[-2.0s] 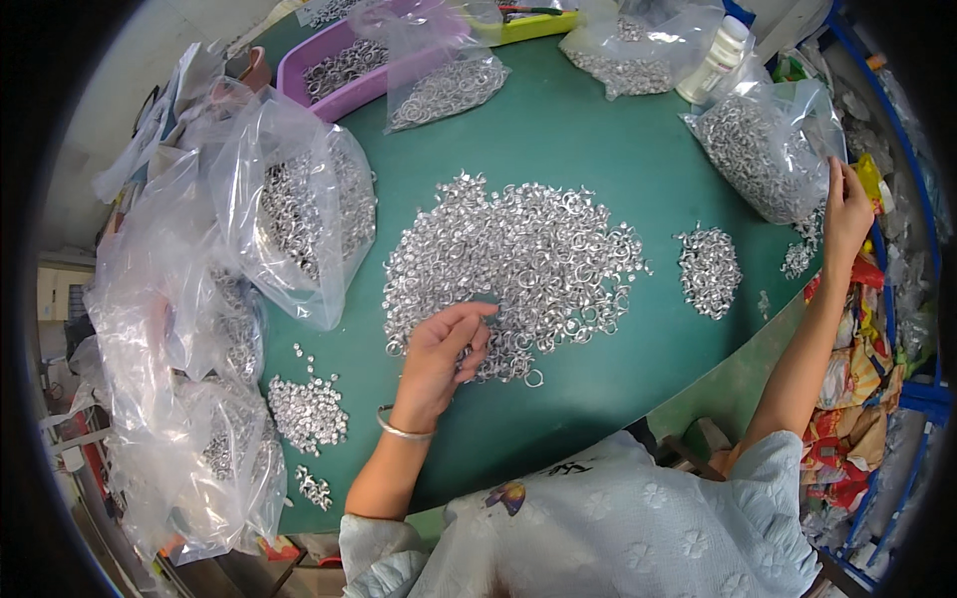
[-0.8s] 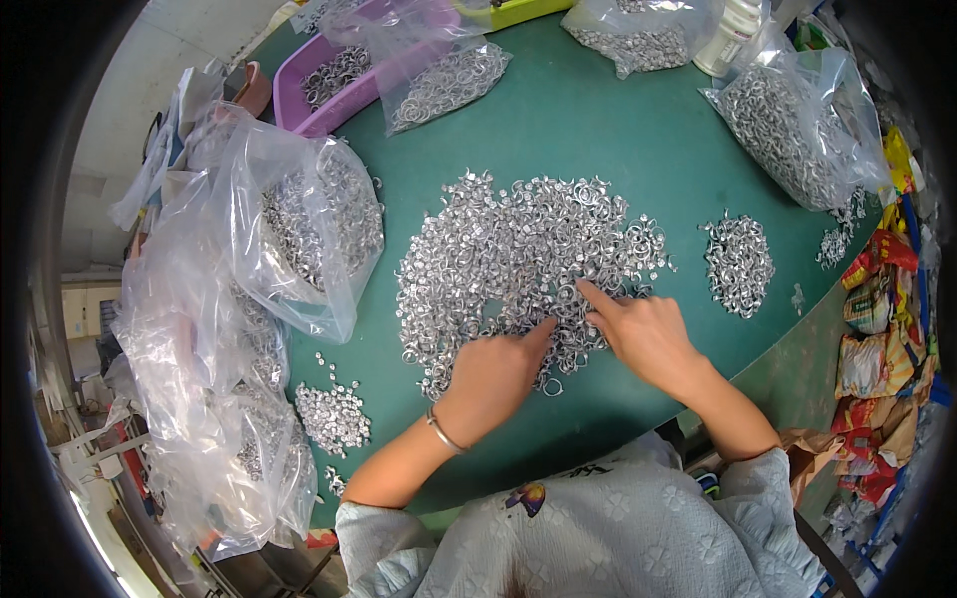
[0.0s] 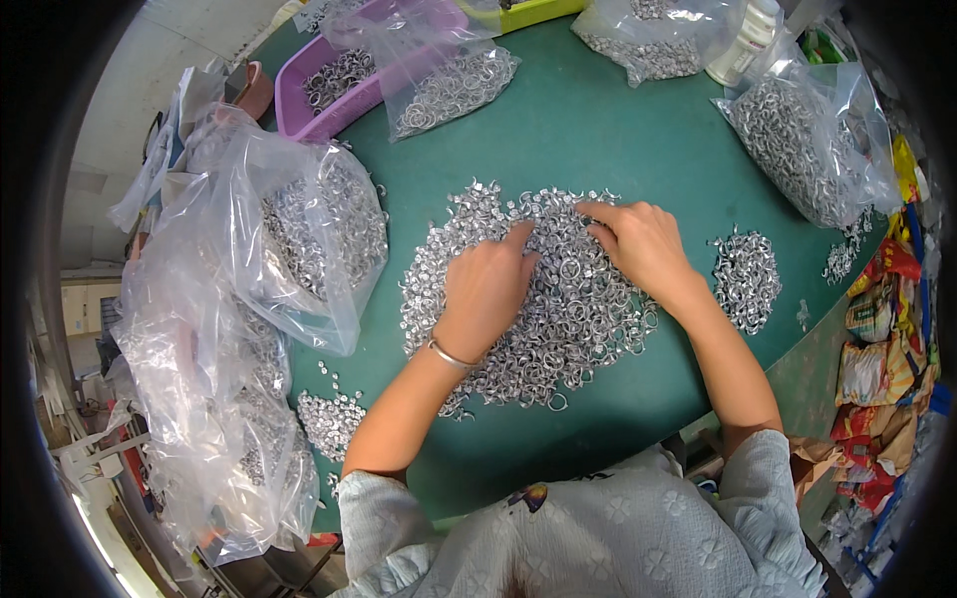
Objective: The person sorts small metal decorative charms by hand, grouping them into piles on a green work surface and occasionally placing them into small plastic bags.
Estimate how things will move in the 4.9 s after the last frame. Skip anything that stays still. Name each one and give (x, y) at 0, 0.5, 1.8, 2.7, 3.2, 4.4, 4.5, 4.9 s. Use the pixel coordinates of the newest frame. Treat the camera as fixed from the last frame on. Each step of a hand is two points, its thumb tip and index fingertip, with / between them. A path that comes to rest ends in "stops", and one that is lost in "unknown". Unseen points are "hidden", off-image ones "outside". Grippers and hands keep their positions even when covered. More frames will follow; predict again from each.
left hand: (536, 258)/(530, 228) (562, 284)/(556, 279) (542, 321)/(549, 301) (517, 386)/(529, 364) (522, 385)/(526, 364) (641, 255)/(626, 252) (636, 253)/(625, 250) (617, 252)/(617, 241)
right hand: (594, 227)/(585, 210) (650, 309)/(626, 258) (586, 357)/(581, 322) (614, 287)/(617, 280) (795, 189)/(793, 178) (668, 249)/(673, 244) (678, 248)/(681, 247) (706, 225)/(713, 222)

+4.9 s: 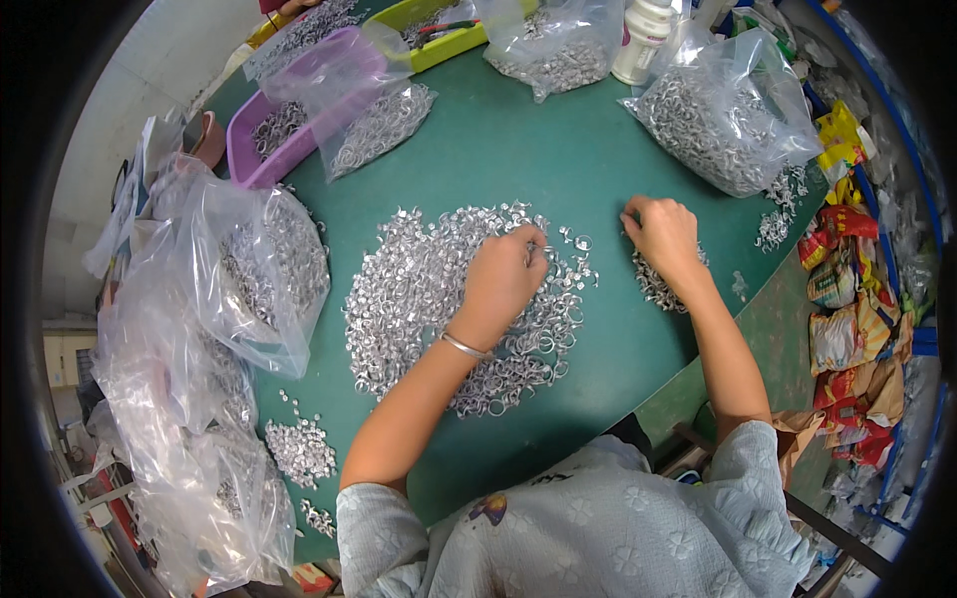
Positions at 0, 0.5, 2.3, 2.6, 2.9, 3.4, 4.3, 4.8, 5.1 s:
handful of silver metal rings: hidden (488, 273) (498, 479) (492, 472) (489, 476) (466, 456) (437, 433) (466, 434) (509, 437)
left hand: (537, 256)/(536, 246) (516, 272)/(518, 267) (502, 447)/(520, 450) (493, 444)/(511, 450) (497, 441)/(515, 443) (465, 424)/(477, 410) (451, 414)/(440, 382) (493, 421)/(498, 397) (513, 402)/(533, 394)
right hand: (625, 218)/(632, 214) (592, 247)/(596, 238) (490, 321)/(489, 308) (549, 266)/(540, 259) (554, 308)/(544, 287) (504, 435)/(488, 410) (517, 416)/(503, 404) (549, 322)/(554, 315) (538, 396)/(542, 386)

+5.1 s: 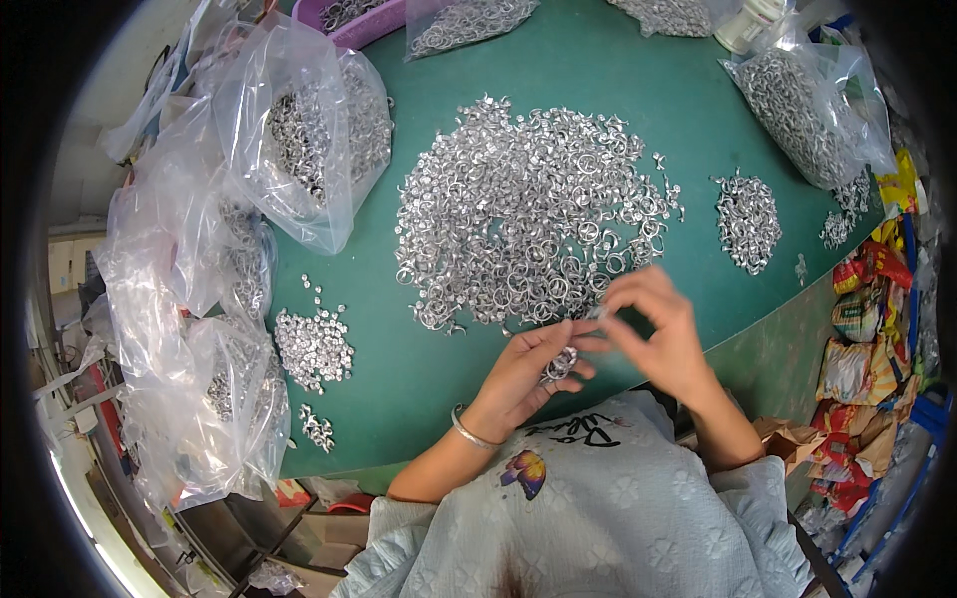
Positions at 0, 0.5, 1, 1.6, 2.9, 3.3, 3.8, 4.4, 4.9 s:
handful of silver metal rings: (559, 363) (566, 377) (567, 367) (525, 376) (529, 392) (531, 391) (522, 384) (423, 335) (409, 317)
left hand: (573, 323)/(593, 321) (576, 351)/(593, 348) (572, 335)/(591, 334) (519, 331)/(552, 360) (528, 345)/(545, 374) (532, 345)/(549, 374) (514, 339)/(541, 344) (432, 318)/(418, 303) (406, 294)/(397, 276)
right hand: (605, 320)/(614, 310) (625, 265)/(634, 250) (625, 287)/(614, 274) (617, 270)/(594, 262) (607, 252)/(585, 225) (592, 259)/(589, 207) (522, 289)/(508, 264) (523, 266)/(498, 256) (498, 330)/(467, 296)

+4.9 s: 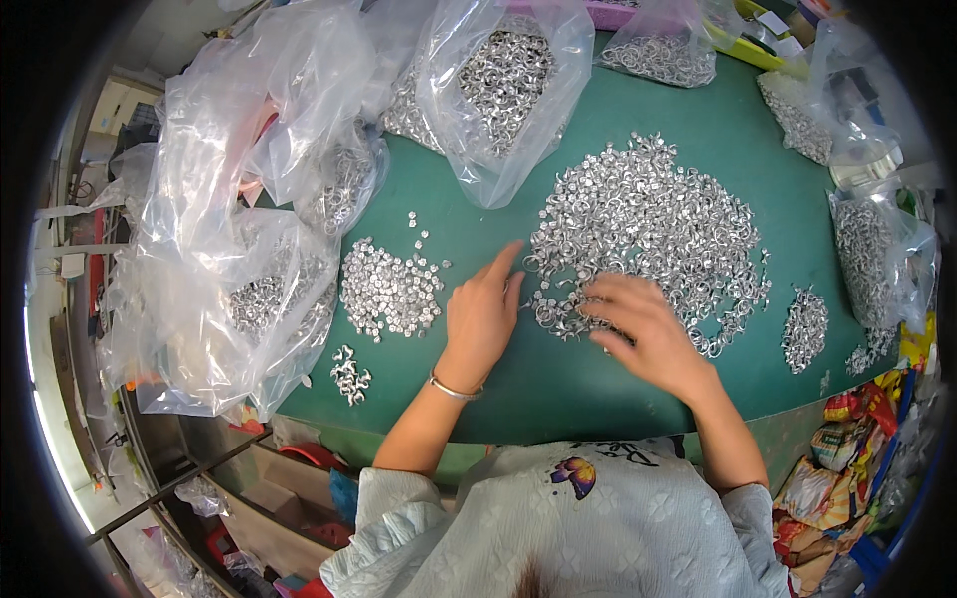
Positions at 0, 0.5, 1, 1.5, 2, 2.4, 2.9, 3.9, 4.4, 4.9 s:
handful of silver metal rings: (510, 298) (502, 277) (503, 288) (524, 298) (557, 320) (560, 320) (573, 365) (572, 386) (588, 394) (620, 391)
left hand: (517, 275)/(516, 255) (520, 269)/(518, 258) (523, 280)/(520, 272) (521, 257)/(535, 276) (556, 268)/(581, 286) (559, 271)/(576, 298) (583, 309)/(575, 357) (587, 343)/(601, 369) (606, 357)/(621, 375) (631, 345)/(657, 361)
right hand: (596, 344)/(584, 302) (606, 357)/(601, 311) (678, 236)/(692, 196) (612, 351)/(618, 291) (650, 291)/(672, 243) (612, 386)/(621, 324) (640, 373)/(650, 338) (748, 311)/(748, 299) (719, 333)/(728, 323) (664, 394)/(670, 385)

